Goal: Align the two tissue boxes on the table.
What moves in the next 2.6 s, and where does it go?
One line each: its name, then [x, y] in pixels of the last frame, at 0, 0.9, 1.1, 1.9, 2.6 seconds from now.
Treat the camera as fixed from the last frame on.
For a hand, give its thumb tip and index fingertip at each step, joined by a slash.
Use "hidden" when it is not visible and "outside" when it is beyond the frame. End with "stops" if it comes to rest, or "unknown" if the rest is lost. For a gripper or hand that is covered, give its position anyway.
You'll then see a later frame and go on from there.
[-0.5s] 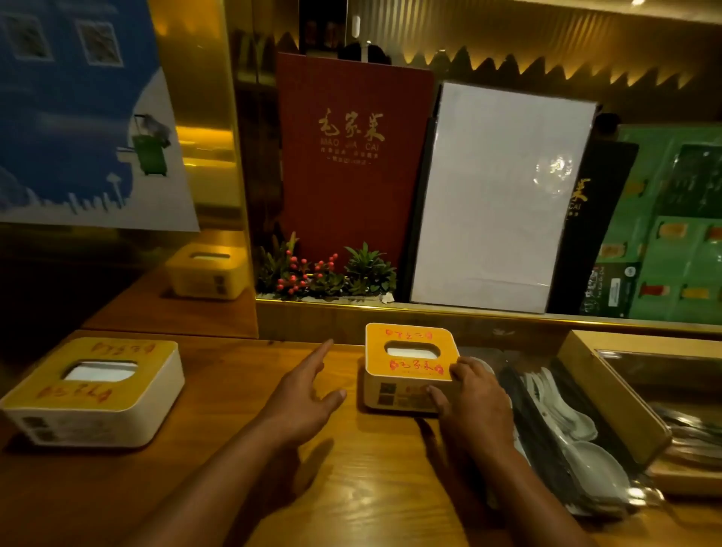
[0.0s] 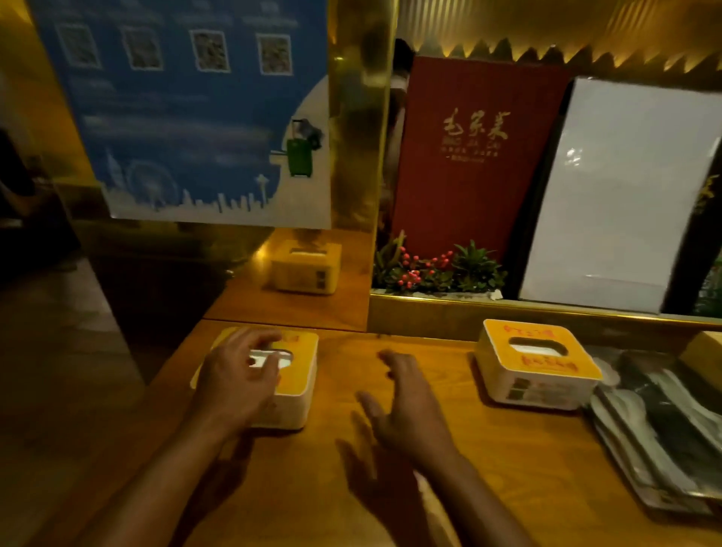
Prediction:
white tissue box with yellow lid: [264, 376] [367, 363] [405, 358] [444, 349] [446, 350]
left hand: [279, 357]/[284, 336] [347, 378]/[336, 342] [389, 368]/[372, 335] [425, 360]/[407, 328] [426, 360]/[408, 328]
right hand: [358, 393]/[376, 352] [387, 395]/[399, 351] [436, 394]/[447, 354] [477, 382]/[491, 357] [477, 382]/[493, 357]

